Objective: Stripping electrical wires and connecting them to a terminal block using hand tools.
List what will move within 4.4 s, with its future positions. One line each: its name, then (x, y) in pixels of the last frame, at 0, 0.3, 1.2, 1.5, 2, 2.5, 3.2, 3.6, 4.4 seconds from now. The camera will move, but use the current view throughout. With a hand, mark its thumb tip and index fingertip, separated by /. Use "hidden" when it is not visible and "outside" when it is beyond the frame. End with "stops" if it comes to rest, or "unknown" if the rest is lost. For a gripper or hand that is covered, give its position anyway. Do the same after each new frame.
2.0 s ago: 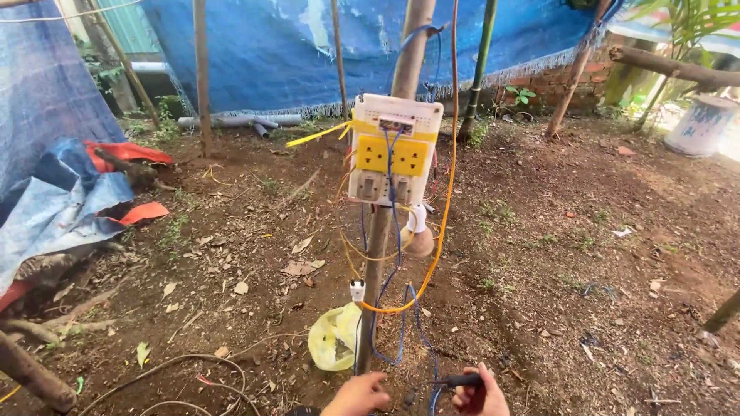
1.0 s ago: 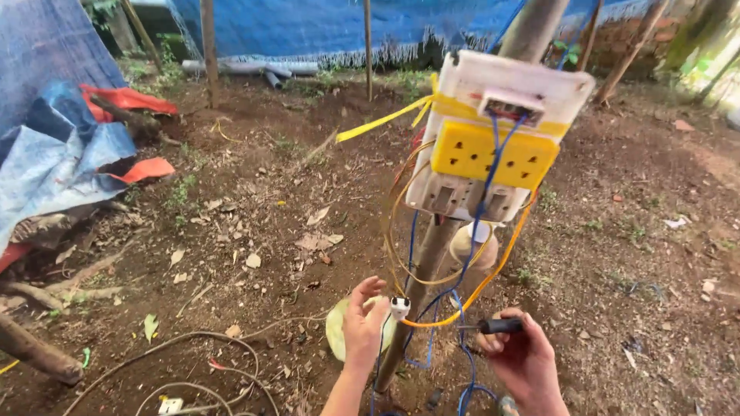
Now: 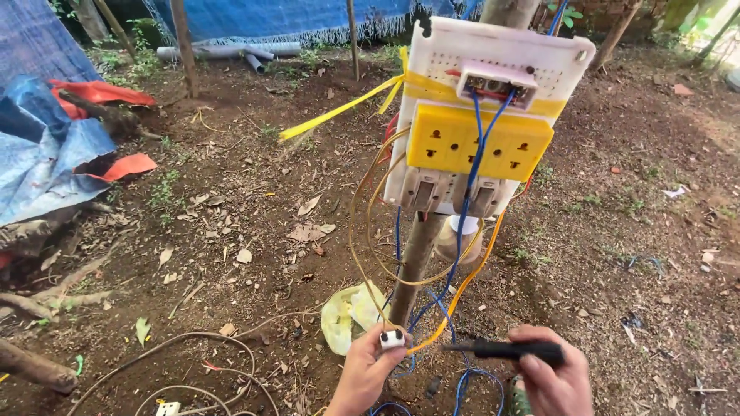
white plug with yellow wires: (392, 339) (393, 348) (388, 361) (393, 360) (404, 363) (400, 374) (383, 345) (382, 348) (379, 362)
black-handled screwdriver: (506, 350) (505, 381) (472, 340) (492, 347) (462, 356) (453, 368) (458, 375) (452, 396) outside
left hand: (407, 348)/(408, 342) (409, 353)/(409, 332) (396, 366)/(399, 353) (407, 371)/(399, 349) (420, 370)/(407, 353) (405, 385)/(406, 373) (398, 358)/(396, 343) (397, 357)/(394, 346) (393, 372)/(390, 355)
right hand: (525, 359)/(513, 338) (512, 399)/(512, 364) (491, 335)/(482, 322) (488, 342)/(483, 338) (426, 356)/(423, 328) (414, 369)/(409, 362) (422, 373)/(422, 367) (435, 392)/(435, 396) outside

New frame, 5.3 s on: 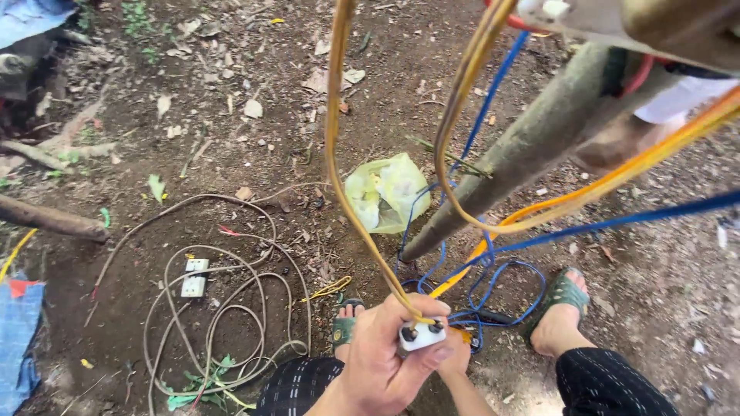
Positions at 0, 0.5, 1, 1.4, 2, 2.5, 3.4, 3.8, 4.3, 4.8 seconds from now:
white plug with yellow wires: (422, 335) (419, 313) (414, 302) (398, 304) (408, 329) (408, 328) (406, 333) (407, 348) (407, 330) (404, 316)
red and black pliers: (428, 362) (421, 379) outside (542, 318) outside (524, 363) (499, 374) (477, 390) (479, 398) (482, 374)
left hand: (445, 346)/(443, 311) (442, 324)/(435, 298) (439, 316)/(430, 292) (421, 317)/(403, 292) (427, 349)/(414, 316) (425, 342)/(416, 319) (420, 354)/(417, 311) (420, 374)/(434, 328) (425, 353)/(435, 313) (427, 331)/(429, 297)
right hand: (424, 356)/(429, 369) (422, 353)/(444, 370) (520, 403)/(534, 364) (519, 322)/(503, 304) (565, 414)/(564, 391) (513, 338)/(519, 338) (501, 332)/(498, 317) (497, 347)/(486, 331) (494, 347)/(482, 343) (498, 345)/(484, 329)

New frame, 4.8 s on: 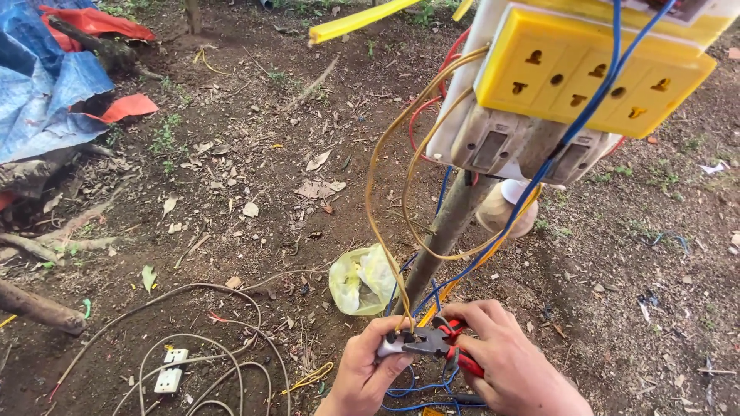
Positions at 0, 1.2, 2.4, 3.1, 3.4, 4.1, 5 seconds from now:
white plug with yellow wires: (392, 343) (390, 363) (385, 338) (393, 348) (387, 337) (397, 339) (407, 341)
red and black pliers: (444, 342) (449, 354) (460, 332) (446, 344) (445, 334) (450, 348) (457, 347)
left hand: (410, 354)/(409, 327) (408, 382)/(408, 368) (399, 348)/(396, 322) (411, 356)/(416, 331) (399, 348)/(395, 324) (412, 338)/(405, 317) (426, 339)/(416, 313)
right hand: (463, 365)/(452, 353) (455, 366)/(448, 356) (468, 346)/(473, 344) (457, 351)/(456, 351) (456, 344)/(457, 347) (454, 386)/(458, 366) (462, 385)/(465, 365)

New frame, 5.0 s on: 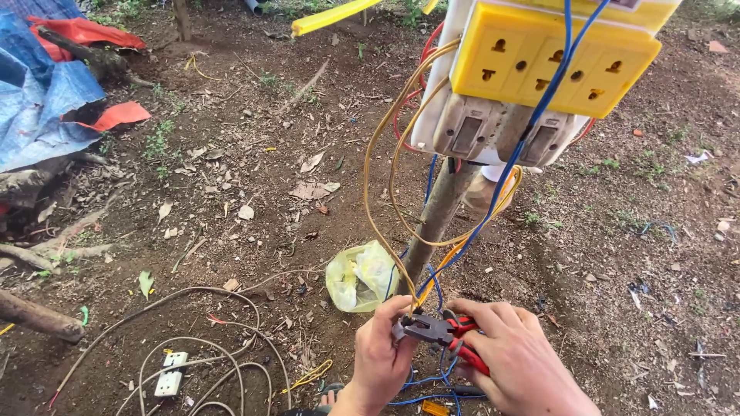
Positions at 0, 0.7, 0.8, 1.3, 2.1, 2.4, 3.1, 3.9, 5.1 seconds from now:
white plug with yellow wires: (401, 328) (382, 329) (383, 331) (390, 337) (393, 322) (403, 324) (404, 323) (393, 314) (386, 333)
red and black pliers: (450, 333) (447, 328) (444, 328) (446, 333) (463, 327) (464, 326) (458, 323) (468, 323) (441, 338)
left hand: (419, 326)/(409, 301) (392, 340)/(386, 318) (388, 343)/(388, 317) (397, 351)/(407, 322) (402, 332)/(404, 311) (416, 333)/(414, 317) (417, 324)/(409, 305) (405, 322)/(397, 304) (397, 347)/(403, 324)
right hand: (456, 369)/(458, 350) (451, 343)/(454, 337) (448, 346)/(458, 340) (451, 347)/(453, 338) (468, 345)/(480, 347) (466, 346)/(474, 340) (467, 348)/(473, 334) (475, 350)/(481, 345) (451, 355)/(448, 350)

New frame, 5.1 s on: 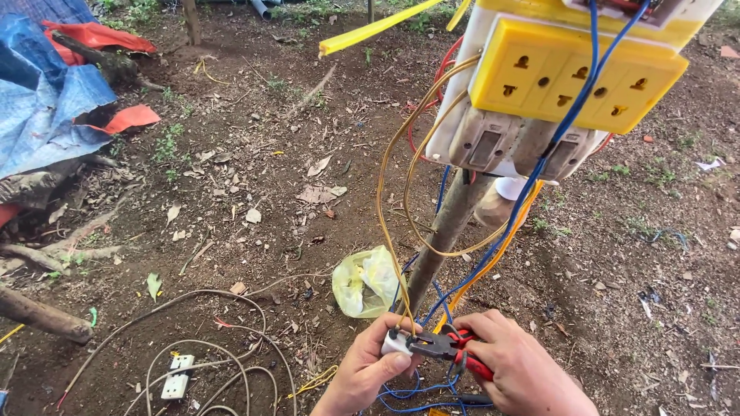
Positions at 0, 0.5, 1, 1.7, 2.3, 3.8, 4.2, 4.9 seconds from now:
white plug with yellow wires: (398, 342) (398, 329) (406, 327) (423, 333) (428, 329) (407, 348) (412, 357) (409, 331)
red and black pliers: (452, 348) (485, 328) (615, 314) (476, 346) (470, 346) (467, 356) (461, 367) (476, 341)
left hand: (409, 357)/(415, 333) (410, 339)/(403, 319) (417, 335)/(411, 318) (434, 333)/(431, 301) (433, 333)/(428, 303) (409, 360)/(419, 325) (415, 372)/(445, 347) (417, 344)/(416, 326)
right hand: (462, 365)/(459, 360) (491, 357)/(501, 356) (581, 390)/(581, 304) (490, 381)/(489, 354) (494, 392)/(485, 358) (480, 393)/(474, 374) (478, 407)/(462, 380) (488, 371)/(469, 353)

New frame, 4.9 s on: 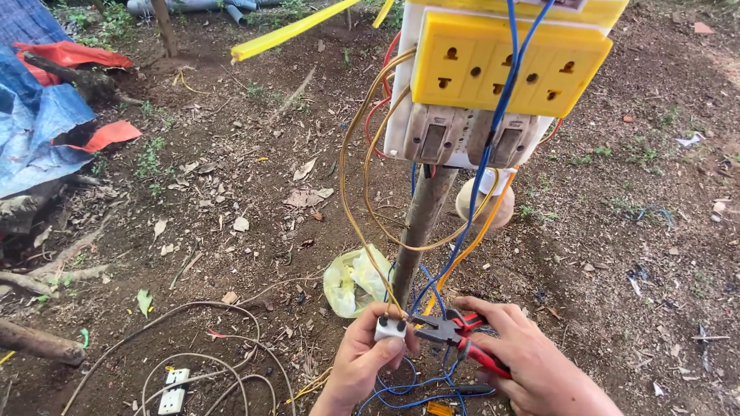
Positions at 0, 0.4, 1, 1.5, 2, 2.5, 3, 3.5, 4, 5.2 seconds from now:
white plug with yellow wires: (391, 328) (397, 333) (399, 343) (396, 339) (387, 328) (398, 330) (403, 313) (400, 304) (407, 309) (386, 321)
red and black pliers: (457, 333) (456, 332) (454, 342) (453, 341) (453, 331) (455, 331) (455, 318) (466, 319) (450, 324) (454, 335)
left hand: (399, 340)/(398, 323) (412, 340)/(404, 321) (410, 356)/(405, 333) (409, 351)/(407, 328) (399, 338)/(391, 316) (415, 339)/(406, 321) (417, 322)/(406, 294) (407, 316)/(406, 296) (408, 318)/(405, 293) (382, 326)/(403, 330)
right hand: (469, 361)/(452, 345) (476, 361)/(464, 344) (474, 365)/(463, 352) (472, 361)/(462, 354) (470, 365)/(453, 340) (469, 362)/(462, 345) (468, 346)/(464, 331) (482, 356)/(473, 336) (466, 358)/(457, 339) (470, 378)/(456, 348)

